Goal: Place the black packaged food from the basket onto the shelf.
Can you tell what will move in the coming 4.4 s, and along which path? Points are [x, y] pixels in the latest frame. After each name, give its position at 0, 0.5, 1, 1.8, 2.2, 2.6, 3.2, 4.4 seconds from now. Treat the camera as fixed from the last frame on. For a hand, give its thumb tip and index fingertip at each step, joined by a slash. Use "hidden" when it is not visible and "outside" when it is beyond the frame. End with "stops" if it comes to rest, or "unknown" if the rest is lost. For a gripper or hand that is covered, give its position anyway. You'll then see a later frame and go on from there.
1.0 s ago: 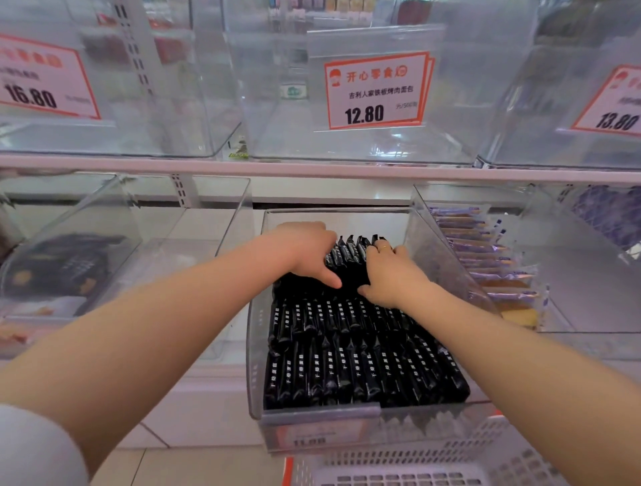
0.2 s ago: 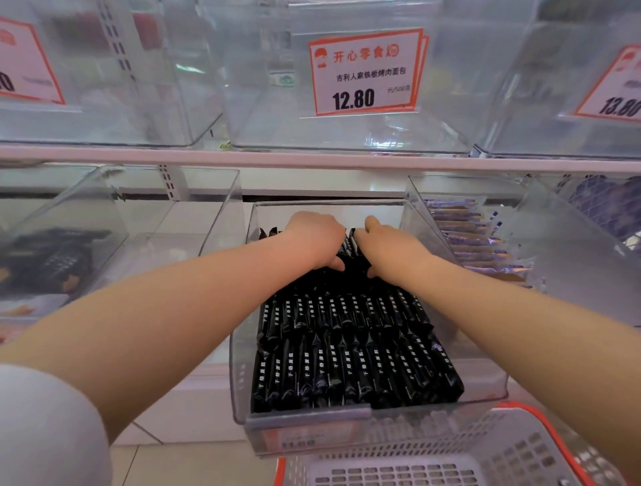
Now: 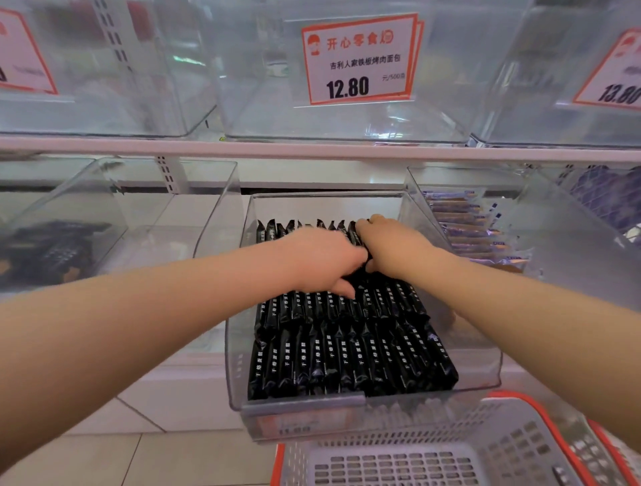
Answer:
clear plastic bin of black snack packets: [346, 316] [346, 316] [346, 316] [346, 316] [346, 316] [346, 316] [345, 324] [346, 274]
left hand: [358, 287]/[347, 264] [389, 387]/[378, 333] [350, 354]/[350, 335] [282, 382]/[286, 343] [297, 364]/[296, 323] [374, 356]/[362, 326] [389, 341]/[369, 327] [341, 320]/[329, 303]
right hand: [368, 265]/[362, 233] [430, 357]/[403, 332] [394, 387]/[391, 341] [323, 373]/[318, 344] [369, 380]/[363, 332] [431, 350]/[399, 321] [398, 373]/[415, 372] [391, 319]/[412, 319]

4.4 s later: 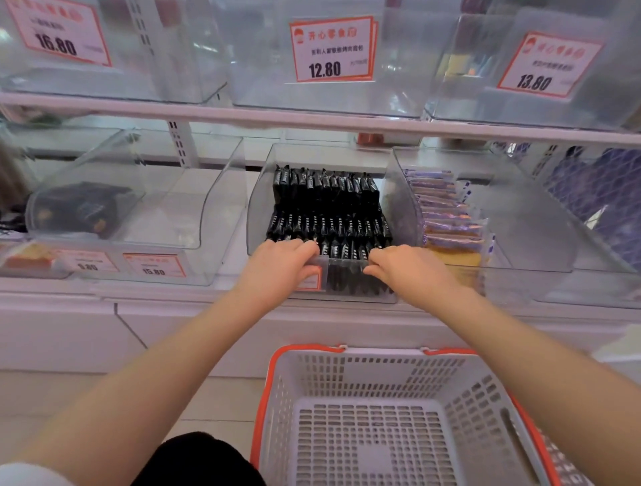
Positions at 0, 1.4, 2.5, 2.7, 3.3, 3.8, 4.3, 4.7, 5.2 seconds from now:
left hand: [320, 262]/[312, 250] [373, 275]/[375, 236] [417, 197]/[418, 203] [420, 212]/[418, 217] [438, 204]/[438, 198] [353, 273]/[347, 252] [351, 267]/[342, 243] [328, 247]/[326, 250] [324, 261]/[313, 263]
right hand: [361, 263]/[378, 265] [411, 257]/[412, 224] [488, 222]/[490, 227] [490, 236]/[485, 232] [479, 227]/[473, 215] [362, 273]/[357, 258] [372, 275]/[373, 259] [347, 252]/[363, 263] [348, 255]/[368, 268]

